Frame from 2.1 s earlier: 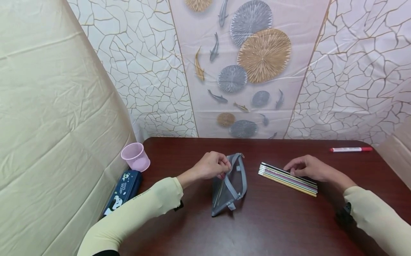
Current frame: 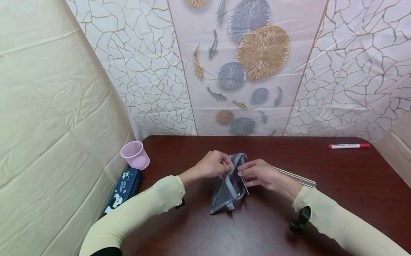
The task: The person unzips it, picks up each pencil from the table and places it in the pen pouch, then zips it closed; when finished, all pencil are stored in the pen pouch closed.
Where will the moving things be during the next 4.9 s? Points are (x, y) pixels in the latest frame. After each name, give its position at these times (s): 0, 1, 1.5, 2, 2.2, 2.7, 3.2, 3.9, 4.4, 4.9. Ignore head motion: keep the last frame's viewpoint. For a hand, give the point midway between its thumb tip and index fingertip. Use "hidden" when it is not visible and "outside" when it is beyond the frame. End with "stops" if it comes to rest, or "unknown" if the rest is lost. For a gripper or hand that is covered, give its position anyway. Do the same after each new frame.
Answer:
dark blue pencil: (243, 181) (237, 178) (235, 174) stops
golden yellow pencil: (289, 174) (289, 174) (289, 174) (289, 174) (289, 174) (289, 174) (289, 174) (290, 170) (290, 168) (268, 170)
right hand: (241, 171) (240, 168) (255, 161) (284, 160) (289, 162) (288, 167) (288, 169) (288, 167) (287, 166) (268, 167)

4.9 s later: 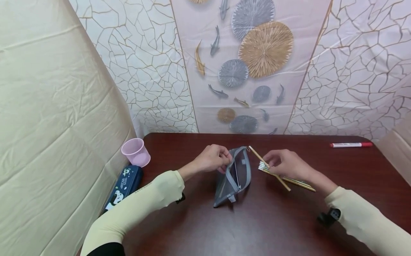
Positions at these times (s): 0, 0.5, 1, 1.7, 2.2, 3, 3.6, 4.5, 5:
golden yellow pencil: (270, 169) (252, 175) (245, 174) (239, 173) hidden hidden hidden hidden hidden
right hand: (269, 166) (251, 169) (245, 164) (243, 166) (264, 158) (285, 162) (287, 167) stops

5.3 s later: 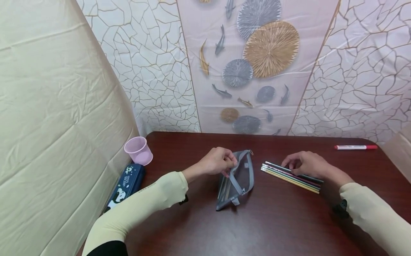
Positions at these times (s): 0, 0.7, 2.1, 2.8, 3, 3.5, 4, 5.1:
teal green pencil: (294, 171) (293, 171) (257, 182) (249, 181) (247, 181) (245, 180) hidden hidden
right hand: (290, 169) (289, 168) (253, 168) (247, 166) (247, 166) (247, 166) (248, 167) (285, 168)

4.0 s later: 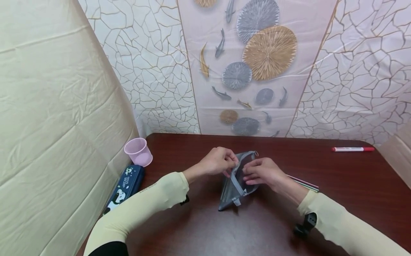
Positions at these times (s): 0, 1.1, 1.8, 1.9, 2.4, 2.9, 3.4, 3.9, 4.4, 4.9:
pink pencil: (290, 177) (290, 177) (290, 176) (291, 174) (292, 173) (291, 167) (276, 177) (259, 182) (251, 183) (248, 181)
right hand: (247, 168) (284, 169) (286, 170) (286, 169) (287, 168) (289, 165) (273, 169) (257, 171) (251, 168) (249, 168)

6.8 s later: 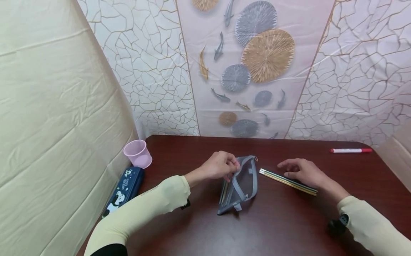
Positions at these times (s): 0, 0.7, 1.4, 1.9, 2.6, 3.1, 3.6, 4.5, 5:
teal green pencil: (289, 181) (289, 181) (291, 177) (292, 177) (269, 181) (252, 182) (248, 182) hidden hidden
right hand: (284, 169) (287, 174) (288, 173) (287, 174) (265, 175) (250, 171) (248, 170) (249, 170) (270, 166)

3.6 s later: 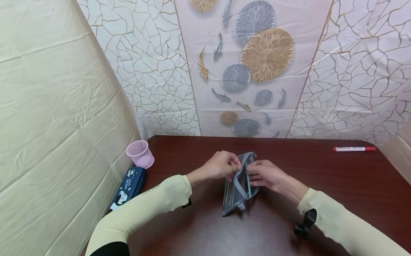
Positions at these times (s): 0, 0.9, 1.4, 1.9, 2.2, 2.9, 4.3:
pale yellow pencil: (289, 181) (289, 181) (289, 181) (289, 181) (289, 181) (292, 179) (278, 174)
right hand: (249, 169) (250, 170) (271, 165) (284, 171) (285, 174) (286, 174) (273, 166)

